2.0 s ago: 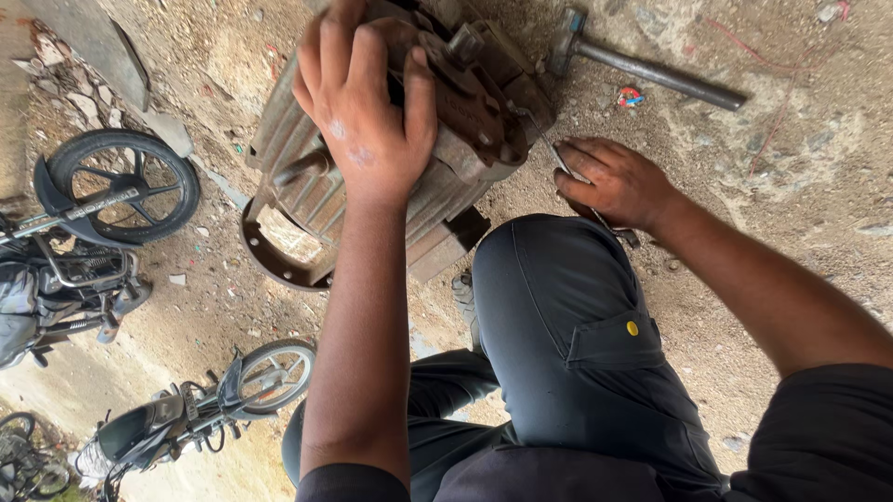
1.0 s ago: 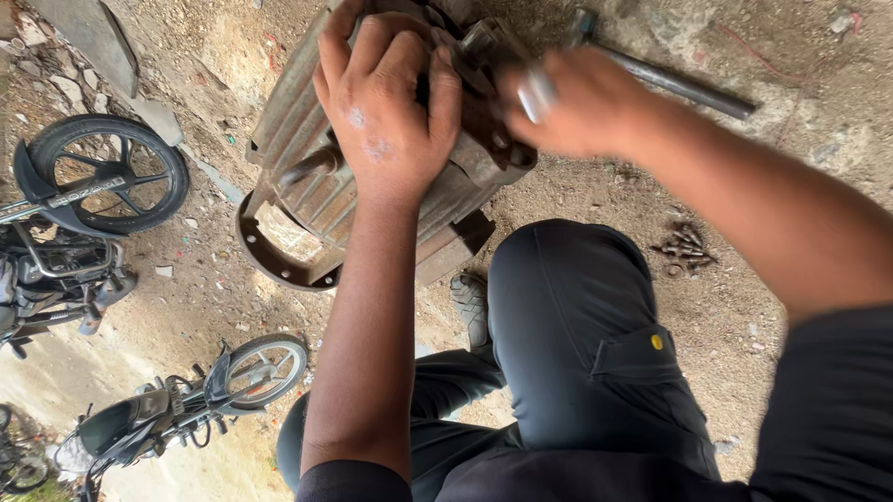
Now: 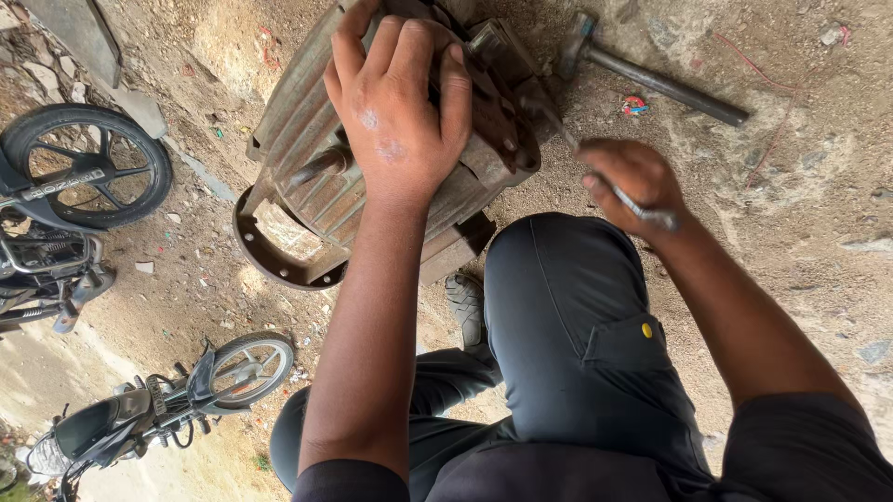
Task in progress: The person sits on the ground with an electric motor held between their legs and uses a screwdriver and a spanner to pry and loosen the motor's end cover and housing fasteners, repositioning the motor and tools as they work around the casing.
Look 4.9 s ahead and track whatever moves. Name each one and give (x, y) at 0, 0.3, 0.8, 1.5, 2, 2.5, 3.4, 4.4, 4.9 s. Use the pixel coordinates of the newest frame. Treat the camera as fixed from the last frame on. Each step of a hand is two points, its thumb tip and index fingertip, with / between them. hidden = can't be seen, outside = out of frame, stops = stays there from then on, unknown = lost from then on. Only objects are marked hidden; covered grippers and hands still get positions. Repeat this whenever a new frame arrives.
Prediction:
silver offset ring spanner: (603, 179) (590, 182) (553, 110) (586, 178) (589, 189) (532, 57) (590, 189) (578, 189) (568, 160)
left hand: (452, 49)/(444, 40) (455, 52)/(442, 38) (450, 41)/(433, 45) (458, 49)/(446, 45) (461, 50)/(436, 11) (457, 44)/(440, 34) (461, 51)/(450, 41) stops
right hand: (581, 177)/(577, 157) (582, 200)/(572, 177) (529, 118)/(554, 122) (578, 198)/(577, 180) (589, 219)/(587, 197) (505, 13)/(522, 36) (596, 220)/(594, 202) (579, 218)/(577, 202) (547, 164)/(558, 164)

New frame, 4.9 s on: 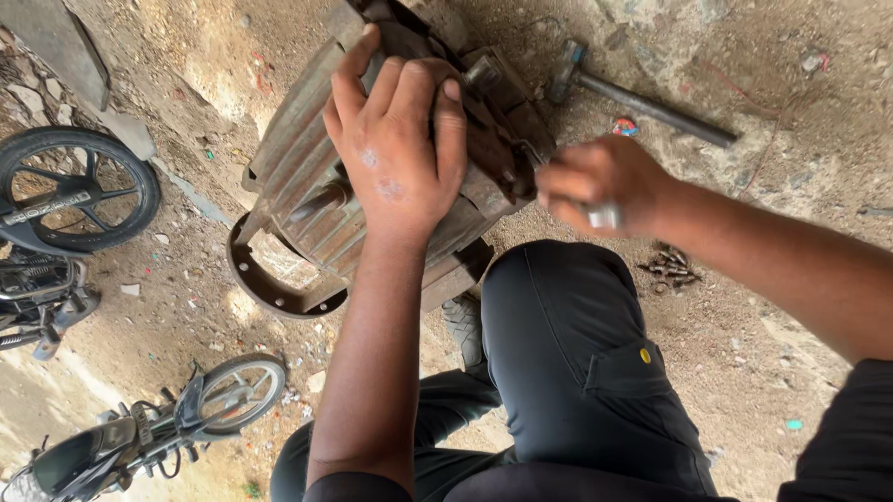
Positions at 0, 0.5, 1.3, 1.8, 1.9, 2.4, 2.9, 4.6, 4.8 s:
silver offset ring spanner: (562, 184) (586, 153) (562, 175) (611, 119) (618, 125) (554, 90) (508, 108) hidden (507, 76)
left hand: (447, 84)/(445, 72) (447, 88)/(446, 76) (381, 76)/(379, 39) (403, 42)/outside (401, 43)/outside (364, 103)/(286, 14) (373, 85)/outside (316, 40)/(324, 16) (317, 41)/(324, 14)
right hand: (542, 188)/(552, 187) (554, 153)/(558, 144) (540, 188)/(544, 176) (584, 144)/(576, 113) (592, 136)/(588, 114) (558, 109)/(548, 77) (522, 132)/(502, 105) unknown

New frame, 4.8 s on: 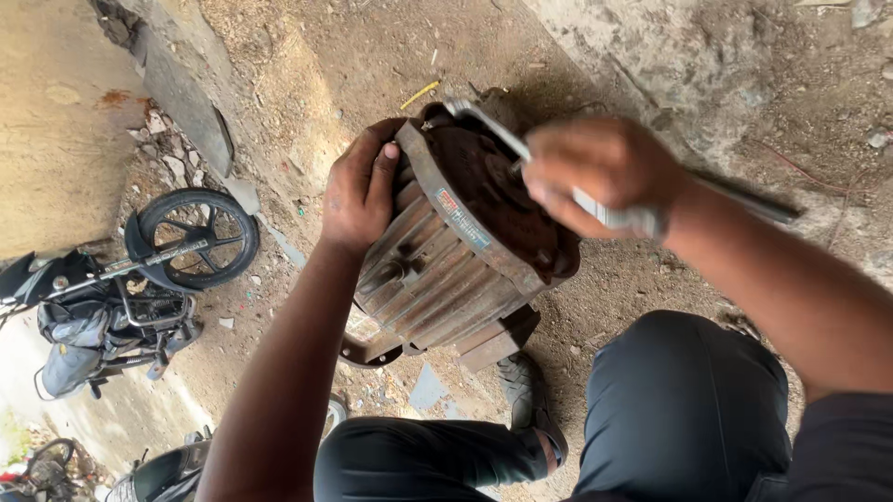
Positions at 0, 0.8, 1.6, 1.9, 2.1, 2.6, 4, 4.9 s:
silver offset ring spanner: (547, 167) (376, 74) (521, 205) (564, 170) (547, 143) (497, 31) (524, 211) (551, 156)
left hand: (390, 144)/(398, 120) (384, 144)/(387, 127) (387, 151)/(394, 142) (414, 138)/(411, 135) (425, 126)/(421, 125) (424, 124)/(424, 125) (386, 157)/(394, 149) (414, 145)/(411, 143)
right hand: (526, 183)/(538, 182) (293, 23)/(343, 54) (511, 223)/(516, 215) (561, 184)/(566, 172) (492, 140)/(503, 140) outside/(494, 7) (522, 242)/(530, 226) unknown

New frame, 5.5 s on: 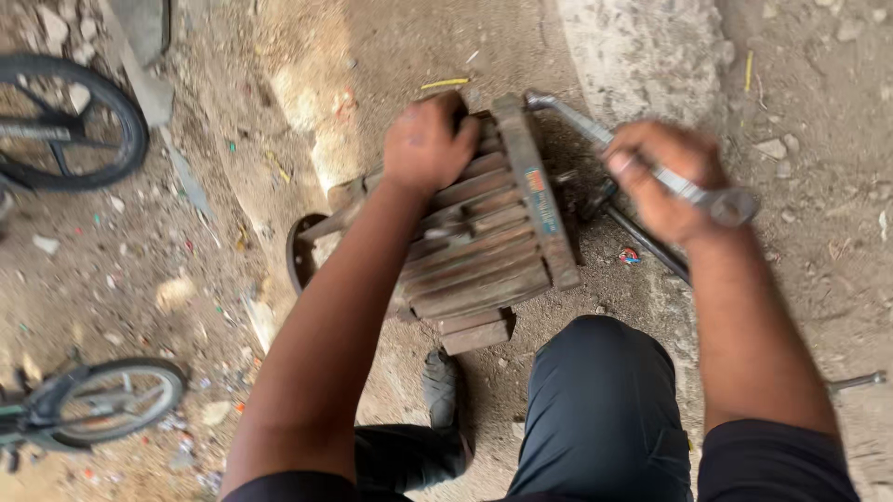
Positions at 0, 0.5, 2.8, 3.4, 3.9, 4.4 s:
silver offset ring spanner: (628, 153) (549, 205) (673, 34) (659, 297) (722, 341) (669, 253)
left hand: (472, 118)/(460, 116) (437, 116)/(431, 117) (490, 103)/(464, 109) (411, 83)/(401, 90) unknown
right hand: (617, 148)/(615, 148) (523, 237)/(542, 213) (690, 38)/(680, 57) (643, 291)/(638, 294) (708, 316)/(696, 301) (672, 255)/(670, 249)

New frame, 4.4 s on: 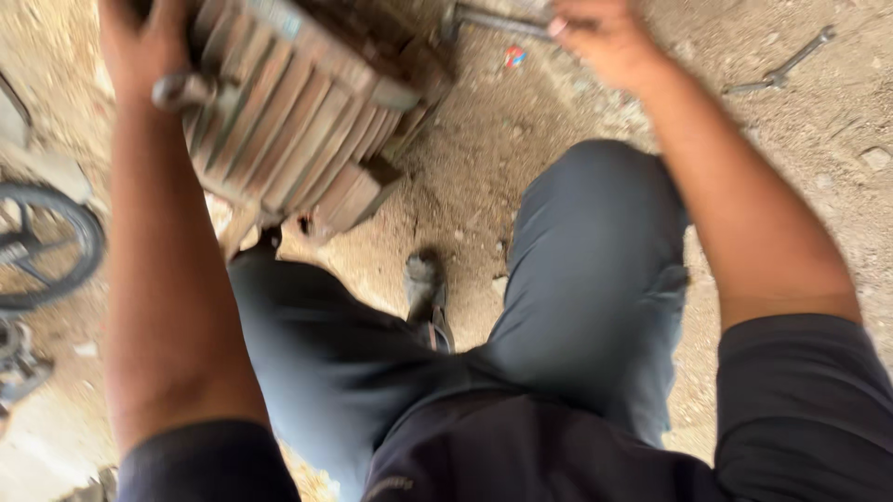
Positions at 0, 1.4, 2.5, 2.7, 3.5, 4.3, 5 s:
silver offset ring spanner: (547, 28) (474, 122) (457, 71) (505, 85) (483, 121) (482, 111) (485, 114)
left hand: outside (161, 11)/(154, 21) (188, 10)/(178, 21) (188, 9)/(177, 20) (177, 13)/(166, 22) (199, 10)/(185, 20) (177, 17)/(168, 25)
right hand: (548, 28)/(549, 24) (485, 135)/(466, 111) (495, 112)/(494, 94) (535, 116)/(520, 83) (505, 139)/(499, 129) (501, 138)/(499, 133) (500, 128)/(486, 105)

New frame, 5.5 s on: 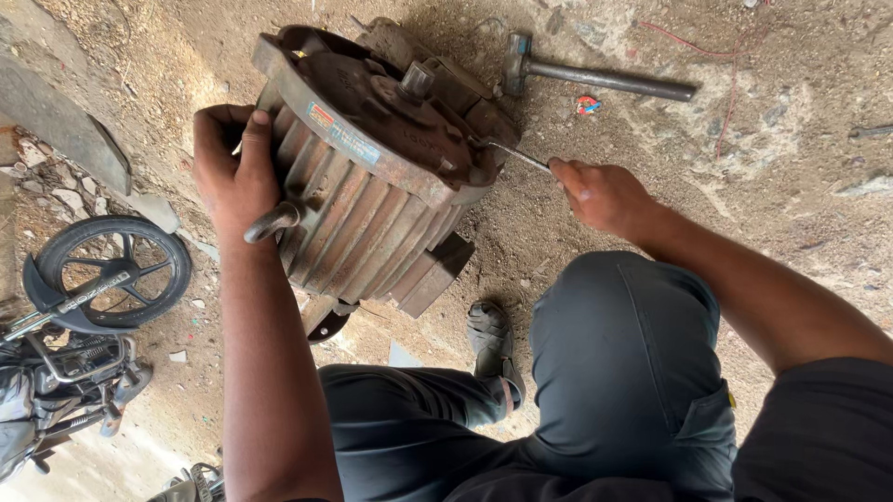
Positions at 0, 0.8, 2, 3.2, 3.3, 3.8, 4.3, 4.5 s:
silver offset ring spanner: (550, 170) (549, 118) (533, 145) (551, 160) (552, 164) (549, 171) (555, 115) (578, 144)
left hand: (256, 113)/(247, 119) (270, 113)/(257, 120) (284, 101)/(266, 114) (261, 111)/(252, 120) (262, 112)/(252, 121) (273, 108)/(259, 119) (290, 101)/(270, 112) (282, 102)/(266, 112)
right hand: (574, 189)/(556, 163) (582, 164)/(577, 137) (602, 193)/(605, 184) (574, 180)/(553, 152) (579, 187)/(556, 156) (571, 204)/(548, 172) (581, 156)/(572, 144) (580, 169)/(579, 139)

